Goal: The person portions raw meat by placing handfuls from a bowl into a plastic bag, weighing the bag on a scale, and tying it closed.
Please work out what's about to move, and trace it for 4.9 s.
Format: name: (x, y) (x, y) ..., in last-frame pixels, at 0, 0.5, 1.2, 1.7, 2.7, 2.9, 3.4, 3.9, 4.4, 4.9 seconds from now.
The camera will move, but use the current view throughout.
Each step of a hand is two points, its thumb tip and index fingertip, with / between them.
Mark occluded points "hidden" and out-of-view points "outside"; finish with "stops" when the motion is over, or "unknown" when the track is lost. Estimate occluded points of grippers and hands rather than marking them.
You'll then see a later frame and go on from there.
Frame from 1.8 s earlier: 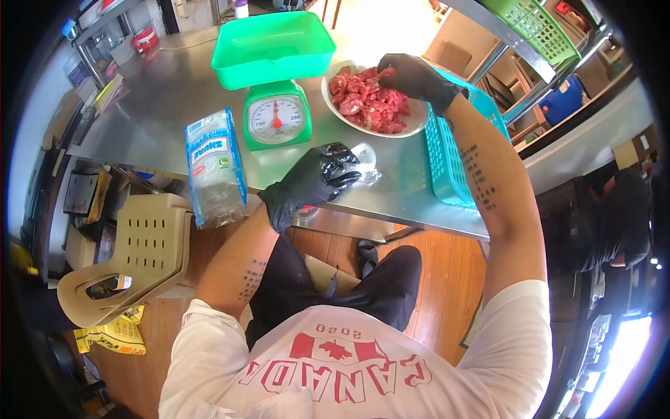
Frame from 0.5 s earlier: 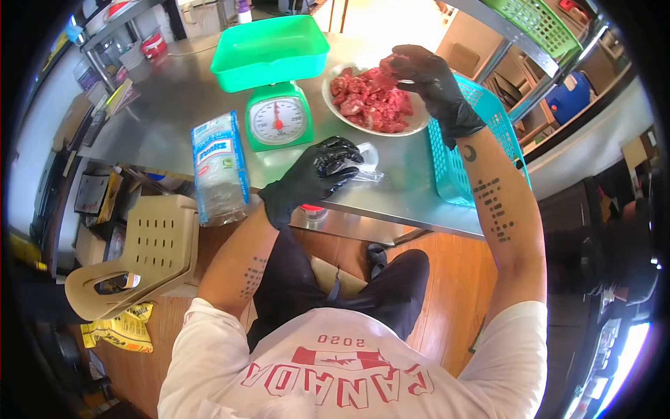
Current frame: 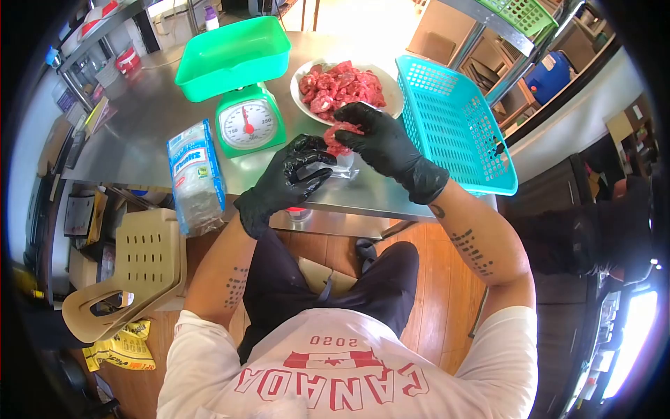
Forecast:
small clear plastic bag: (341, 163) (342, 171) (336, 160) (336, 157) (335, 156) (336, 162) (331, 160) (329, 155) (344, 152) (238, 10)
chunk of raw red meat: (339, 139) (338, 157) (334, 157) (336, 157) (335, 155) hidden hidden hidden hidden hidden
strip of raw red meat: hidden hidden hidden (362, 88) (356, 89) (335, 142) (332, 151) (329, 149) hidden hidden
left hand: (325, 180)/(328, 150) (323, 177)/(327, 145) (321, 171)/(324, 146) (320, 170)/(324, 155) (320, 171)/(325, 155) (322, 171)/(326, 153) (319, 166)/(323, 151) (314, 162)/(316, 142) (317, 160)/(323, 144) (225, 4)/outside
right hand: (340, 135)/(340, 118) (346, 158)/(341, 147) (344, 140)/(339, 133) (361, 100)/(349, 78) (360, 95)/(349, 86) (344, 142)/(329, 136) (338, 142)/(324, 139) (331, 142)/(326, 142) (380, 93)/(367, 78) (433, 89)/(424, 85)

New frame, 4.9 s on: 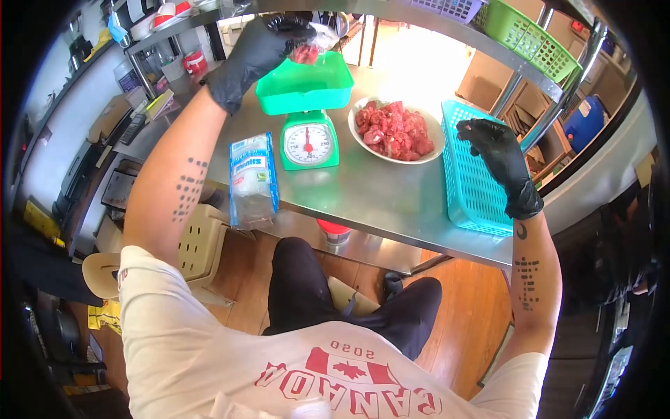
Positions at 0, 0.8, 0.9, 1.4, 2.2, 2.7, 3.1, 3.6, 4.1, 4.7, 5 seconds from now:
small clear plastic bag: (313, 44) (312, 75) stops
left hand: (302, 37)/(308, 30) (308, 84)/(299, 74) (310, 81)/(300, 70) (312, 57)/(307, 46) (329, 64)/(310, 61) (297, 73)/(306, 65) (301, 74)/(312, 72) (305, 72)/(310, 71) (309, 69)/(310, 70) (309, 64)/(308, 64) (312, 60)/(313, 55)
right hand: (466, 132)/(460, 128) (451, 148)/(447, 145) (451, 148)/(447, 146) (453, 155)/(447, 147) (412, 130)/(404, 115) (401, 147)/(391, 133) (404, 135)/(393, 125) (412, 124)/(407, 113) (411, 116)/(405, 108) (401, 115)/(396, 104) (395, 122)/(396, 112)

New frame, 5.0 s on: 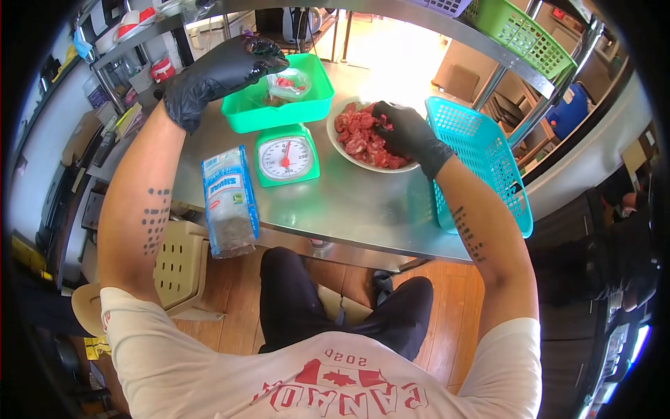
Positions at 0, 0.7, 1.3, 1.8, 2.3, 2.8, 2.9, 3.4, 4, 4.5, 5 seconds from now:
small clear plastic bag: (287, 87) (287, 87) (287, 87) (287, 87) (288, 89) (279, 93) (278, 92) (279, 93) stops
small piece of raw red meat: hidden hidden (383, 120) (383, 90) (301, 60) (284, 80) (285, 78) (288, 84) (287, 90) (279, 82) (289, 84)
left hand: (283, 67)/(285, 60) (277, 65)/(279, 57) (285, 65)/(285, 56) (294, 64)/(282, 59) (281, 76)/(285, 65) (274, 73)/(281, 55) (277, 72)/(284, 55) (283, 77)/(283, 63) (279, 76)/(285, 70) (266, 86)/(276, 68) (271, 87)/(281, 69)
right hand: (379, 127)/(379, 116) (382, 111)/(379, 102) (378, 125)/(379, 115) (377, 92)/(381, 87) (308, 61)/(311, 45) (294, 80)/(289, 68) (292, 81)/(289, 69) (288, 80)/(291, 69) (283, 89)/(286, 74) (280, 73)/(276, 69) (297, 72)/(286, 65)

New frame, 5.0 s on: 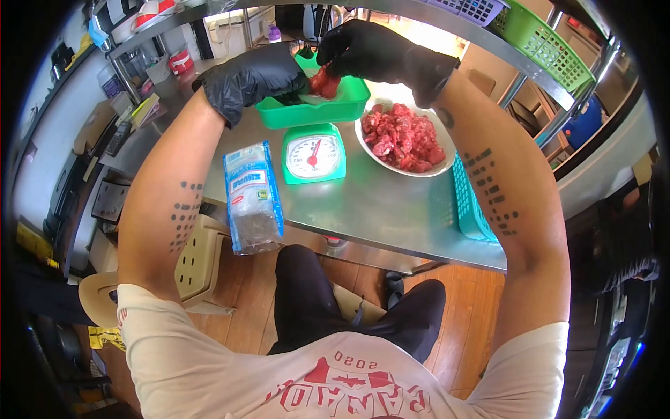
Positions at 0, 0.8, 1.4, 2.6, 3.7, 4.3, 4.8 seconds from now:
small clear plastic bag: (313, 95) (303, 95) (309, 86) (309, 86) (309, 86) (309, 86) (333, 42)
small piece of raw red meat: (325, 83) (306, 93) (310, 86) (310, 86) (310, 86) (309, 84) hidden
left hand: (306, 84)/(315, 66) (302, 68)/(308, 55) (307, 55)/(309, 48) (299, 65)/(300, 54) (305, 62)/(290, 57) (296, 77)/(287, 72) (306, 5)/(330, 15)
right hand: (333, 71)/(321, 62) (307, 79)/(294, 63) (331, 56)/(326, 52) (339, 57)/(338, 50) (345, 63)/(349, 63) (330, 80)/(337, 74) outside/(368, 8)

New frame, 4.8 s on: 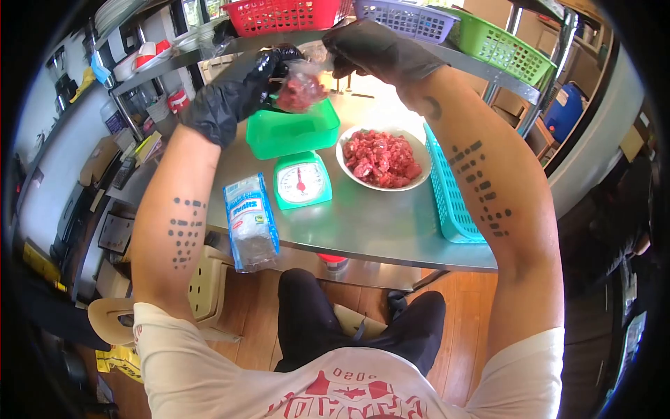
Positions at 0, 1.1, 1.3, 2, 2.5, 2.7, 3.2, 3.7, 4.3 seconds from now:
small clear plastic bag: (301, 84) (431, 177) (428, 182) (406, 186) (405, 197) (402, 205) (405, 206) (410, 187) (413, 185)
left hand: (278, 55)/(299, 60) (422, 149)/(422, 153) (418, 141)/(424, 145) (414, 127)/(406, 130) (417, 144)/(418, 147) (408, 160)/(407, 166) (402, 162)/(404, 160) (415, 130)/(413, 117) (417, 193)/(416, 159)
right hand: (324, 35)/(325, 52) (442, 138)/(445, 142) (440, 146)/(433, 140) (429, 136)/(423, 124) (424, 152)/(424, 152) (424, 152)/(416, 155) (442, 166)/(433, 153) (405, 186)/(407, 182) (404, 187)/(410, 171)

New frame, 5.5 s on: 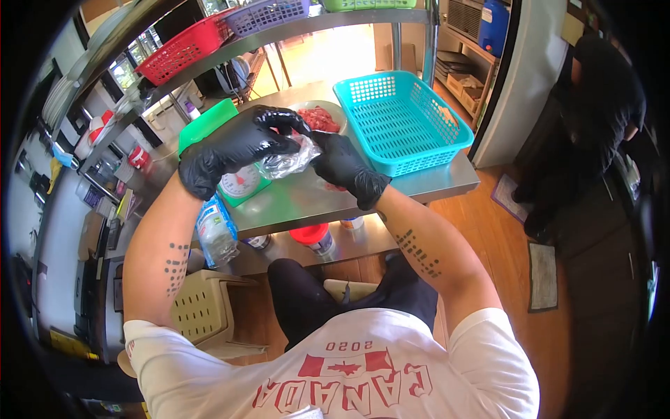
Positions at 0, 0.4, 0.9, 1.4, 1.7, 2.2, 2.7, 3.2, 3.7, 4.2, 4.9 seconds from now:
small clear plastic bag: (300, 157) (303, 142) (303, 155) (315, 164) (313, 163) (263, 180) (319, 211) (361, 263) (338, 257) (418, 245) (395, 238)
left hand: (296, 152)/(302, 137) (243, 86)/(246, 79) (271, 138)/(256, 132) (286, 194)/(268, 171) (294, 189)/(309, 165) (244, 170)/(240, 139) (306, 184)/(315, 166) (360, 243)/(361, 230) (383, 270)/(382, 257) (416, 284)/(429, 269) (399, 281)/(406, 272)
right hand: (316, 158)/(304, 138) (306, 158)/(305, 159) (331, 151)/(316, 140) (321, 140)/(316, 129) (319, 143)/(312, 131) (300, 189)/(306, 185) (351, 231)/(348, 219) (372, 271)/(362, 263) (370, 259)/(357, 242) (419, 162)/(397, 169) (390, 200)/(381, 202)

